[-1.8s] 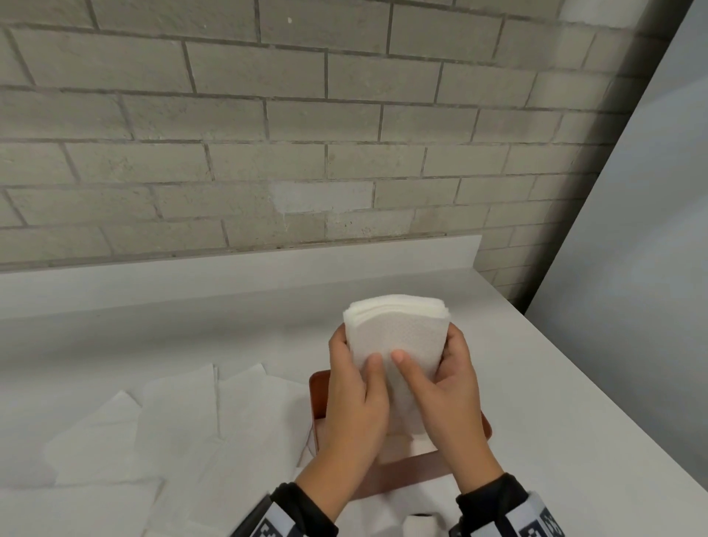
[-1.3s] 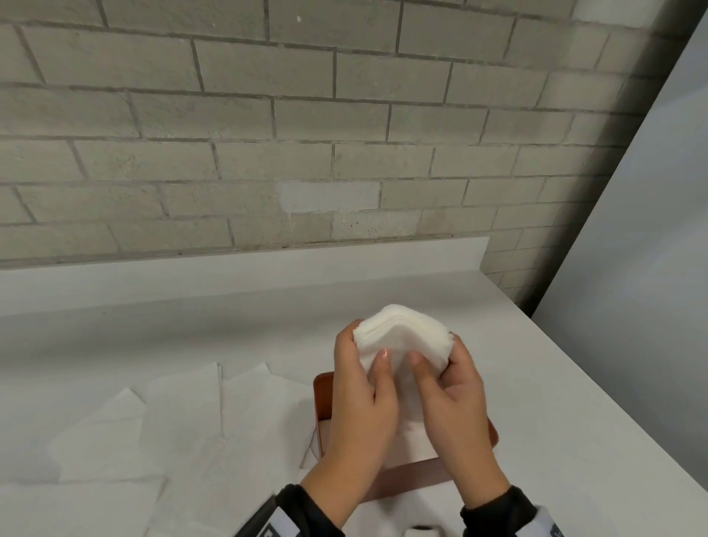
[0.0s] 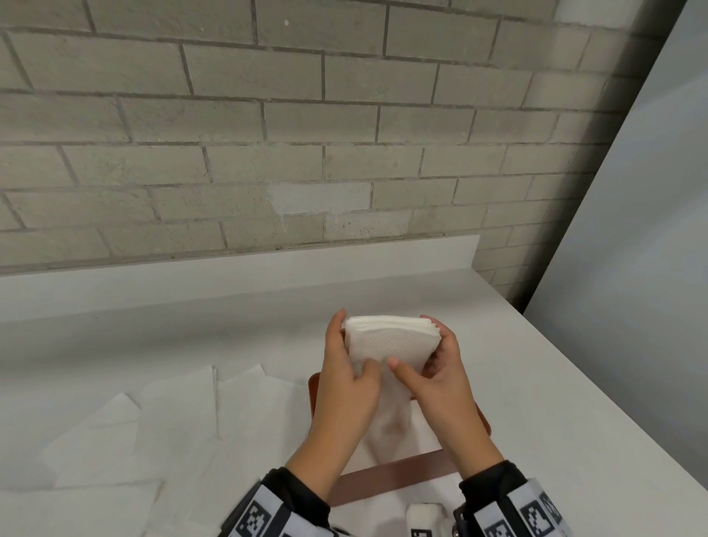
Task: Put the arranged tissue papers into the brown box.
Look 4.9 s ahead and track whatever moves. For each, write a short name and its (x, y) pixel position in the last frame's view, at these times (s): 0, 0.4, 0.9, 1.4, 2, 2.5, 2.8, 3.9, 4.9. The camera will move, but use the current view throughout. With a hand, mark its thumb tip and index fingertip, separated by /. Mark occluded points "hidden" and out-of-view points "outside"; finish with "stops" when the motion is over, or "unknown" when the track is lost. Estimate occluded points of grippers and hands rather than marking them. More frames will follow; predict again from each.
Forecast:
stack of white tissue papers: (391, 365) (394, 359) (393, 353) (405, 356) (407, 413) (391, 422) (394, 373) (404, 373) (406, 407)
left hand: (370, 361)/(349, 307) (382, 352)/(367, 298) (394, 353)/(380, 327) (371, 360)/(374, 351) (377, 393)/(386, 369) (355, 408)/(364, 394) (372, 335)/(348, 292) (391, 364)/(377, 334) (365, 359)/(374, 343)
right hand: (389, 365)/(419, 320) (398, 351)/(409, 319) (393, 358)/(404, 331) (433, 348)/(453, 320) (426, 400)/(402, 377) (395, 415)/(385, 395) (402, 377)/(403, 372) (387, 372)/(392, 360) (447, 378)/(438, 368)

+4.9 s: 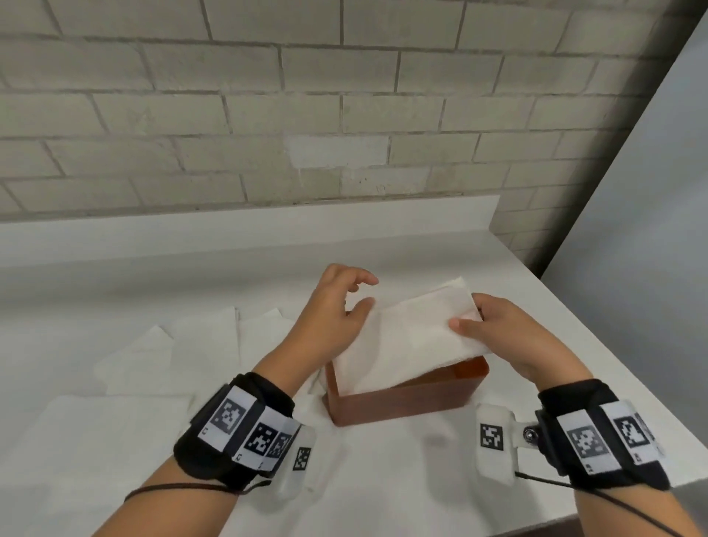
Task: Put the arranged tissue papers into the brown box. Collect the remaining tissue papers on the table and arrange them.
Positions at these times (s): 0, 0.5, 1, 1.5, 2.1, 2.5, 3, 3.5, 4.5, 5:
stack of white tissue papers: (407, 339) (384, 364) (377, 361) stops
bunch of white tissue papers: (177, 387) (177, 387) (177, 387) (158, 429) (168, 365) (182, 375) (118, 332) (155, 363) (172, 384) (216, 361)
left hand: (372, 298)/(381, 283) (160, 391)/(161, 377) (139, 438)/(146, 395) (117, 426)/(110, 419) (167, 344)/(170, 339) (183, 362)/(174, 358) (117, 319)/(119, 315) (155, 348)/(160, 345) (173, 375)/(174, 368) (169, 367)/(170, 370)
right hand: (449, 320)/(441, 312) (427, 353)/(429, 349) (285, 376)/(280, 364) (322, 388)/(306, 375) (267, 366)/(303, 368) (286, 362)/(305, 350) (244, 332)/(249, 335) (255, 371)/(282, 380) (252, 380)/(302, 373) (237, 344)/(263, 317)

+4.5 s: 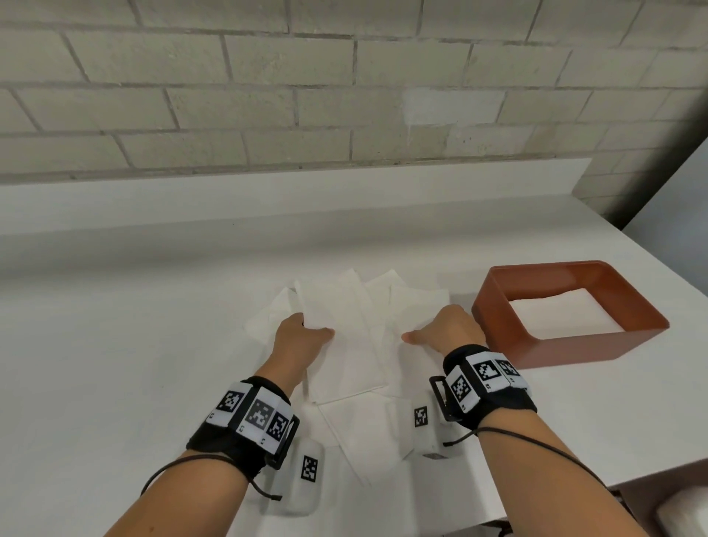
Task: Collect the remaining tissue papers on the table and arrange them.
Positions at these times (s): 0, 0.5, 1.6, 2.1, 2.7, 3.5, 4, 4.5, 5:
bunch of white tissue papers: (343, 338) (438, 312) (360, 322) (432, 295) (361, 339) (289, 269) (308, 347) (422, 331) (417, 312)
left hand: (332, 330)/(324, 324) (324, 323)/(322, 325) (330, 303)/(327, 302) (324, 309)/(320, 311) (351, 316)/(302, 312) (304, 257)/(287, 252) (327, 329)/(313, 331) (356, 372)/(306, 362) (357, 371)/(327, 368)
right hand: (402, 336)/(441, 329) (430, 297)/(439, 273) (412, 333)/(450, 317) (455, 277)/(447, 272) (409, 364)/(411, 334) (417, 365)/(409, 348) (430, 345)/(432, 340) (440, 297)/(440, 292) (445, 283)/(442, 275)

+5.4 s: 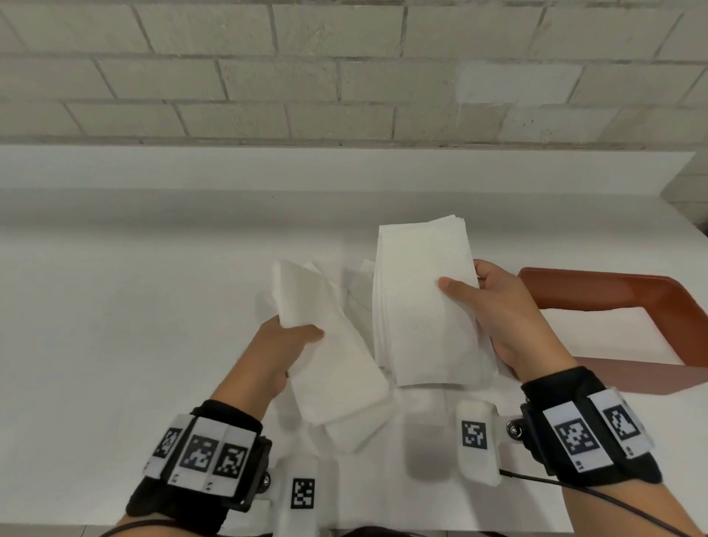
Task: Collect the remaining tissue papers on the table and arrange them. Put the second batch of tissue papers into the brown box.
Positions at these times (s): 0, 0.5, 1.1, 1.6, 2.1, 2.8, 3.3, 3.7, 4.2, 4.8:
bunch of white tissue papers: (427, 302) (401, 307) (128, 307) (151, 299) (320, 314) (535, 286) outside outside (702, 234) (647, 266)
left hand: (323, 331)/(316, 322) (277, 331)/(291, 326) (102, 301)/(129, 265) (129, 293)/(161, 264) (210, 289)/(238, 271) (543, 281)/(551, 260) (683, 271)/(633, 230) (678, 251)/(704, 225) (679, 221)/(681, 204) (637, 241)/(607, 195)
right hand: (440, 279)/(441, 267) (418, 278)/(417, 269) (315, 321)/(341, 325) (308, 335)/(336, 314) (318, 305)/(323, 281) (572, 272)/(550, 243) outside outside outside (678, 244)/outside

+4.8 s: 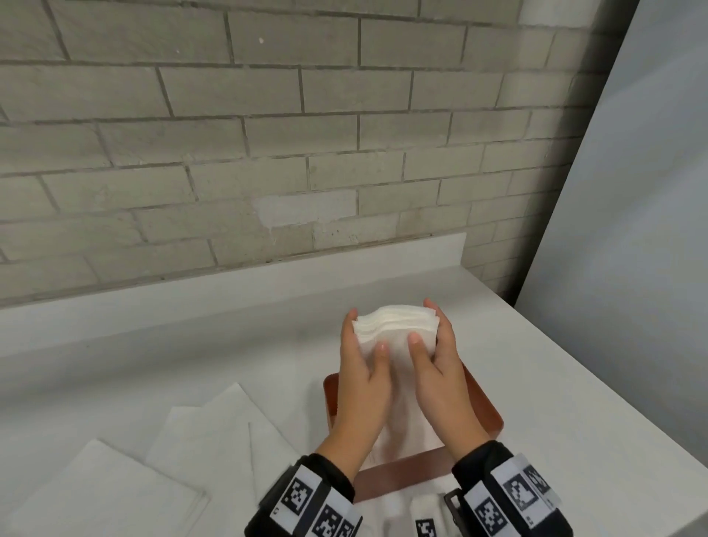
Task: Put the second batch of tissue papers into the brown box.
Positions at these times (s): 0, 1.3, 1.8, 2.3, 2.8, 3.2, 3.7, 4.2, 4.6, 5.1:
bunch of white tissue papers: (398, 360) (406, 361) (395, 356) (410, 342) (414, 356) (409, 354) (419, 348) (409, 362) (403, 352) (410, 363)
left hand: (385, 340)/(356, 304) (393, 334)/(372, 308) (396, 333)/(370, 304) (409, 336)/(378, 301) (409, 337)/(383, 309) (404, 342)/(377, 302) (404, 338)/(390, 318) (393, 351)/(398, 339) (379, 328)/(320, 292) (408, 339)/(384, 307)
right hand: (412, 336)/(422, 300) (414, 347)/(432, 309) (399, 348)/(416, 314) (418, 335)/(429, 306) (418, 355)/(431, 312) (417, 353)/(430, 305) (428, 331)/(432, 308) (420, 361)/(426, 295) (415, 352)/(417, 339) (405, 366)/(424, 325)

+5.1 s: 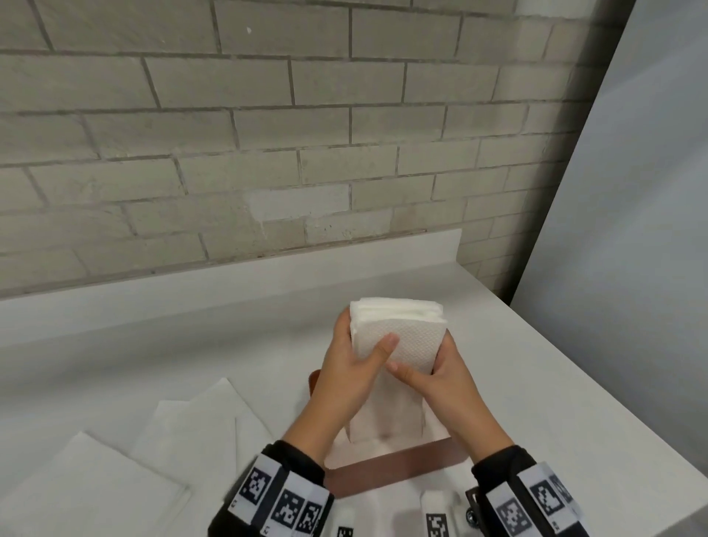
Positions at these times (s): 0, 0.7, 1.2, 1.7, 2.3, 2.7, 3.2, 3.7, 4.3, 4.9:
bunch of white tissue papers: (394, 360) (390, 371) (387, 374) (392, 374) (386, 375) (379, 378) (377, 379) (383, 384) (385, 380) (388, 378)
left hand: (391, 336)/(369, 303) (362, 333)/(375, 325) (343, 338)/(368, 335) (375, 359)/(380, 342) (369, 355)/(367, 338) (347, 341)/(346, 330) (371, 356)/(372, 345) (332, 338)/(368, 337) (359, 350)/(367, 343) (348, 344)/(368, 337)
right hand: (389, 362)/(410, 321) (411, 348)/(445, 324) (393, 361)/(421, 334) (396, 362)/(423, 347) (404, 373)/(419, 371) (412, 378)/(419, 346) (382, 369)/(407, 330) (388, 367)/(402, 368) (393, 361)/(403, 358) (404, 344)/(420, 327)

